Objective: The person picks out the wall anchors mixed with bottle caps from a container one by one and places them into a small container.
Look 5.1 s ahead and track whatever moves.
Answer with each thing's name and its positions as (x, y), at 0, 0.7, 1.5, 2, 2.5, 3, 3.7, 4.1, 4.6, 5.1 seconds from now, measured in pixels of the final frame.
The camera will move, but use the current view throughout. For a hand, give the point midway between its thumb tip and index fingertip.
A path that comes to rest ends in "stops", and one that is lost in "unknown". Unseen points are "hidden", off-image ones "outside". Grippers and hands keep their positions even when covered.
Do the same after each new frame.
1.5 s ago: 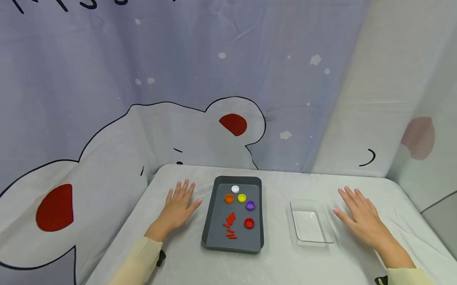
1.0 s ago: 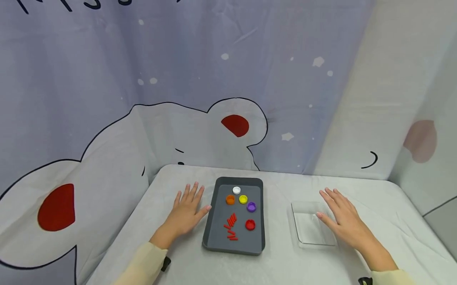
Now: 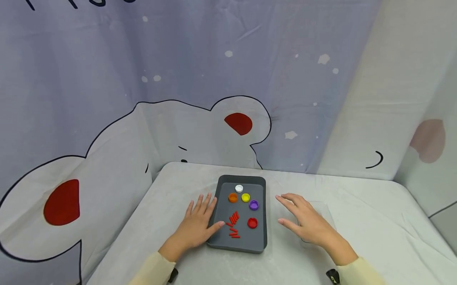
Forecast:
red wall anchor: (233, 230) (233, 230) (233, 230) (233, 230) (232, 230) (230, 224) (243, 212) (263, 208) (286, 207) (302, 208)
left hand: (217, 208) (219, 217) (221, 220) unknown
right hand: (274, 207) (252, 212) (234, 224) (229, 227) (229, 228) (228, 222) (242, 211) (262, 207) (285, 206) (301, 207)

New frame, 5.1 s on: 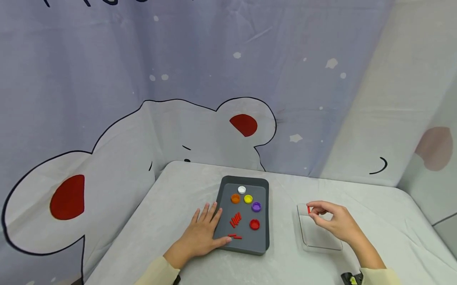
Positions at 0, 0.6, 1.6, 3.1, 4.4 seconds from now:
red wall anchor: (308, 210) (307, 232) stops
right hand: (305, 210) (311, 210) (263, 214) (228, 232) (227, 235)

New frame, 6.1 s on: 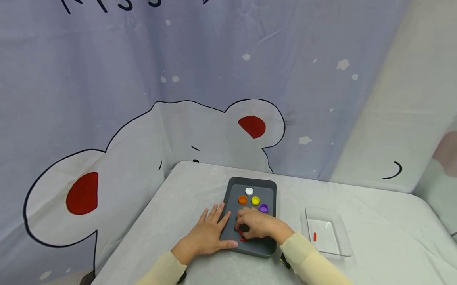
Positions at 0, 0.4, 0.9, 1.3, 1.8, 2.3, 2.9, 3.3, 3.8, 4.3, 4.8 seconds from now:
red wall anchor: (241, 233) (242, 231) (243, 231) (243, 232) (246, 232) (246, 232) (246, 233) (246, 231) (246, 230) (246, 217) (273, 208)
right hand: (237, 232) (238, 230) (240, 229) (240, 229) (243, 230) (243, 232) (243, 233) (244, 232) (244, 230) (246, 216) (269, 205)

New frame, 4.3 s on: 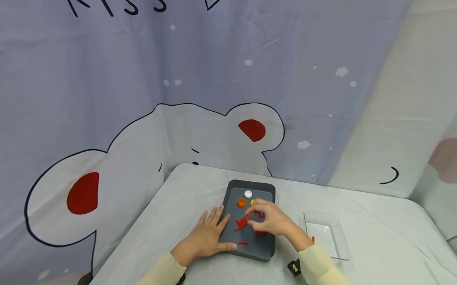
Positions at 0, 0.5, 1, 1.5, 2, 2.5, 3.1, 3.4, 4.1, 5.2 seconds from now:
red wall anchor: (247, 218) (272, 207) (309, 209) (318, 243) stops
right hand: (245, 218) (269, 207) (305, 209) (326, 212) (309, 211) (280, 213) (253, 227) (246, 233) (239, 241) (240, 241)

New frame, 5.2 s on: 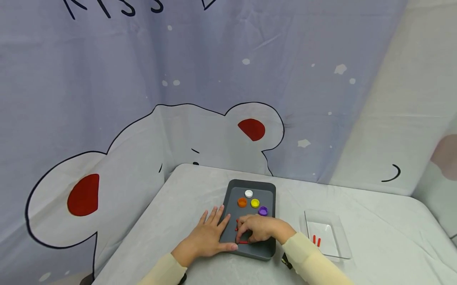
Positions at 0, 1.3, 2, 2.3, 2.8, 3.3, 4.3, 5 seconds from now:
red wall anchor: (243, 242) (243, 239) (251, 223) (272, 213) (315, 215) (326, 239) stops
right hand: (240, 241) (241, 238) (249, 221) (270, 211) (310, 214) (333, 215) (275, 214) (249, 217)

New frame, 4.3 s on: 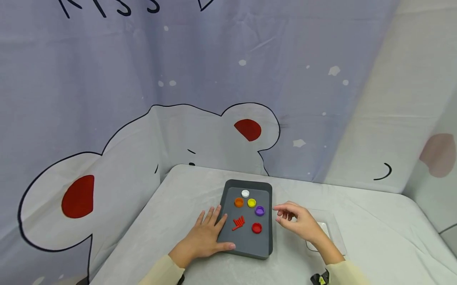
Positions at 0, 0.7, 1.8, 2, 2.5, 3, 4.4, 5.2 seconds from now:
red wall anchor: (243, 219) (243, 219) (243, 219) (242, 219) (243, 219) (242, 216) (300, 210) (323, 212)
right hand: (271, 213) (246, 216) (240, 219) (240, 219) (240, 218) (240, 216) (296, 209) (319, 212)

